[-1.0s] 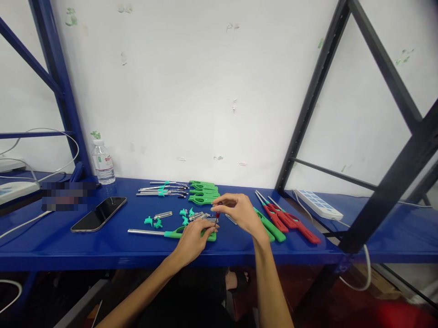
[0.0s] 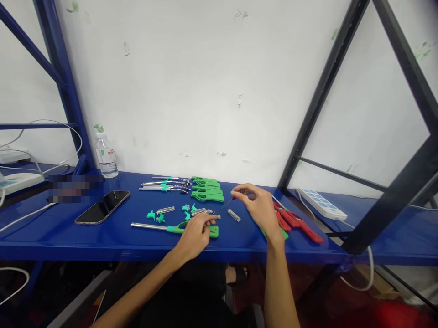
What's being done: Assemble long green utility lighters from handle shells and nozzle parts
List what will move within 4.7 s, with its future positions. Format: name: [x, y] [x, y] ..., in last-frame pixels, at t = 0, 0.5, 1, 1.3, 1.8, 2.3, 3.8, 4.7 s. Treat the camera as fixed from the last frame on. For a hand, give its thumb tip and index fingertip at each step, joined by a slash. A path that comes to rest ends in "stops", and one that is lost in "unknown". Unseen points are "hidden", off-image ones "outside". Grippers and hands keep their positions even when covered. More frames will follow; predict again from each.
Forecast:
small red and blue screwdriver: [232, 199] [227, 214] [222, 221] stops
long green utility lighter: [177, 230] [176, 230] [177, 230] [205, 201] [249, 212] [249, 209] hidden [249, 206]
long green utility lighter: [264, 231] [264, 231] [281, 229] [261, 216] [261, 216] [265, 212] hidden [265, 212]
long red utility lighter: [281, 220] [281, 220] [281, 220] [280, 215] [279, 211] [277, 211] [274, 200] [280, 207]
long red utility lighter: [297, 220] [297, 220] [297, 220] [297, 220] [321, 236] [292, 213] [285, 203] [308, 221]
left hand: [204, 228]/[220, 218] [214, 232]/[221, 228] [217, 238]/[224, 229] [228, 229]/[244, 227] [256, 240]/[270, 244] [272, 240]/[275, 220] unknown
right hand: [233, 191]/[231, 192] [232, 216]/[230, 211] [244, 194]/[243, 199] [268, 185]/[264, 191] [277, 204]/[276, 208] [282, 208]/[291, 208] [280, 205]/[287, 202] [293, 197]/[292, 196]

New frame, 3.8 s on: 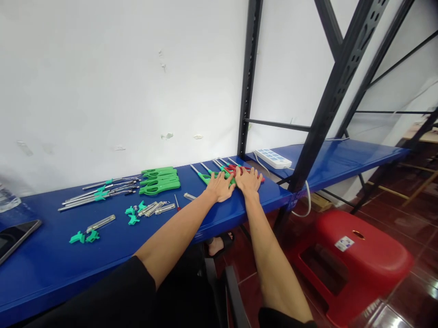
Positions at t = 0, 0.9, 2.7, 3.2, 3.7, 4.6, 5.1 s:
long green utility lighter: hidden [225, 184] [218, 178] stops
long green utility lighter: hidden [234, 181] [227, 175] stops
long red utility lighter: [242, 169] [263, 180] [242, 171] stops
green handle shell half: [160, 189] [160, 189] [160, 189] [160, 189] [160, 189] [161, 192] [167, 195]
green handle shell cover: hidden hidden [159, 188] [159, 188] [159, 188] [162, 190] [168, 193]
metal nozzle tube with wires: hidden hidden hidden hidden [100, 200] [97, 199] [108, 196]
right hand: [238, 173]/[244, 168] [245, 162]/[247, 161] [248, 163]/[248, 169] [248, 164]/[247, 170] [246, 162]/[243, 173] [165, 192]/[167, 189] [172, 196]/[172, 191]

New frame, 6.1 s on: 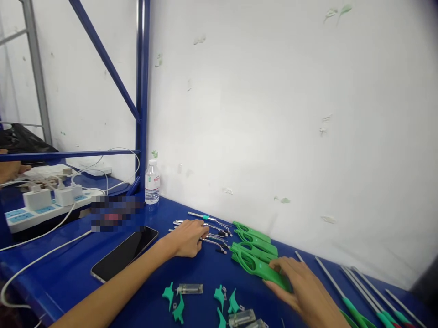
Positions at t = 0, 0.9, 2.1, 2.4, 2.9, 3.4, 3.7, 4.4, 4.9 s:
green handle shell half: [260, 270] [262, 271] [249, 288] stops
green handle shell cover: [261, 265] [263, 267] [307, 264] [298, 274] [306, 284] stops
metal nozzle tube with wires: [202, 236] [200, 239] [220, 240] [225, 250] [225, 254] [225, 260] [225, 263] [226, 258] [221, 268]
left hand: [199, 245]/[204, 241] [192, 241]/[199, 240] [220, 241]/[225, 240] [224, 250]/[231, 252] [225, 253]/[235, 255] unknown
right hand: [270, 282]/[270, 274] [270, 281]/[273, 274] [309, 267]/[318, 271] [291, 259]/[294, 266] [256, 284]/[257, 286] [259, 279]/[256, 278] [257, 282]/[251, 281] [256, 285]/[257, 285] [253, 289]/[256, 297]

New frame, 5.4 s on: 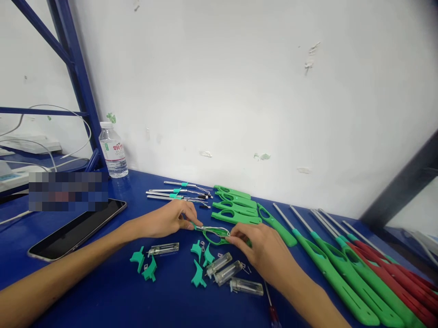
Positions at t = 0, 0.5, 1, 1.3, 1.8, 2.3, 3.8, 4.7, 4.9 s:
metal nozzle tube with wires: [196, 227] [197, 228] [196, 228] [193, 225] [208, 229] [208, 229] [194, 226] stops
teal plastic trigger: [196, 249] [196, 249] [196, 249] [196, 249] [197, 249] [197, 251] [207, 236] [214, 236] [213, 235]
left hand: [201, 228]/[204, 231] [201, 228]/[204, 234] [198, 227]/[204, 233] [197, 228]/[206, 223] [191, 247]/[202, 251] [191, 254]/[199, 253] [207, 230]/[202, 234] stops

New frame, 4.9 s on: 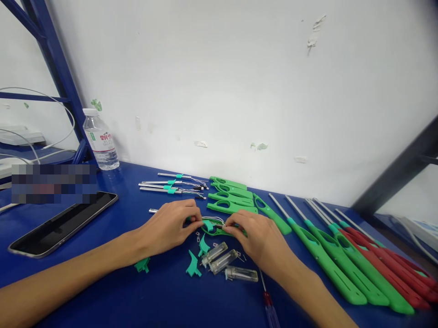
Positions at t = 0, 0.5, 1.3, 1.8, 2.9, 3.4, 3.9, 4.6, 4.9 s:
metal nozzle tube with wires: [188, 219] [188, 220] [188, 221] [155, 212] [156, 212] [156, 211] [156, 211] [155, 212] [190, 219]
left hand: [204, 222]/[199, 226] [208, 222]/[204, 227] [206, 223]/[204, 229] [202, 222]/[205, 226] [203, 220]/[206, 225] [203, 222]/[207, 225] [202, 224]/[205, 231] [202, 222]/[204, 228] [202, 220]/[208, 222]
right hand: [227, 226]/[227, 230] [225, 225]/[224, 230] [223, 226]/[224, 231] [222, 230]/[223, 234] [222, 230]/[223, 234] [221, 231]/[221, 237] [221, 233]/[221, 239] [226, 232]/[218, 235] [230, 227]/[221, 223]

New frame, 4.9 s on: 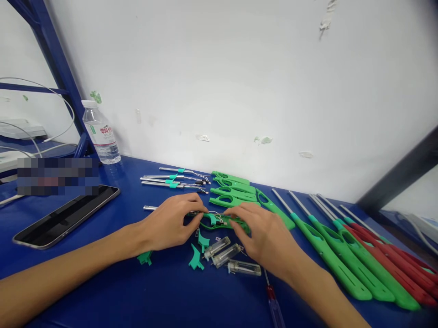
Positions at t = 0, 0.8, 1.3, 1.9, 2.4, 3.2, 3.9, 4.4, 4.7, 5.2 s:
clear plastic fuel tank: [218, 247] [214, 251] [214, 251] [214, 249] [217, 262] [222, 228] [220, 229] [219, 234] stops
left hand: [204, 214]/[210, 217] [193, 226]/[198, 227] [198, 235]/[192, 235] [204, 226]/[196, 227] [211, 214]/[208, 217] [213, 217]/[210, 219] [213, 223]/[206, 228] [213, 235]/[191, 236] [220, 231]/[192, 232] [222, 233]/[191, 230]
right hand: [233, 222]/[223, 217] [218, 246]/[219, 248] [217, 251]/[219, 248] [218, 245]/[218, 246] [207, 269]/[214, 258] [220, 226]/[223, 230] [218, 228]/[220, 230] [221, 228]/[223, 239] [226, 219]/[229, 236] [225, 219]/[231, 242]

